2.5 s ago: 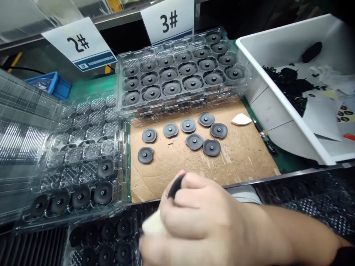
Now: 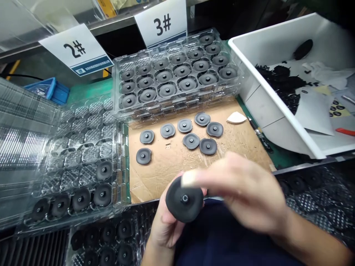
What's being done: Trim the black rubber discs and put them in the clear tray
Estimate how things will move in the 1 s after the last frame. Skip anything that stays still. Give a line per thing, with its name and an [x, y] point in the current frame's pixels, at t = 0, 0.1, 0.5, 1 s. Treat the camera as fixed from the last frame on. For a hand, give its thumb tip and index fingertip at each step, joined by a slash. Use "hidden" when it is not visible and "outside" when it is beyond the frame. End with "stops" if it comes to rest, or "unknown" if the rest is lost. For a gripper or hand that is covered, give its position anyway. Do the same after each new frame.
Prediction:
small off-white sanding pad: [189, 178] [150, 226] [179, 185] [148, 228]
right hand: [202, 187]/[184, 183] [176, 225]/[157, 231] [181, 196]/[164, 201] [165, 229]/[148, 230]

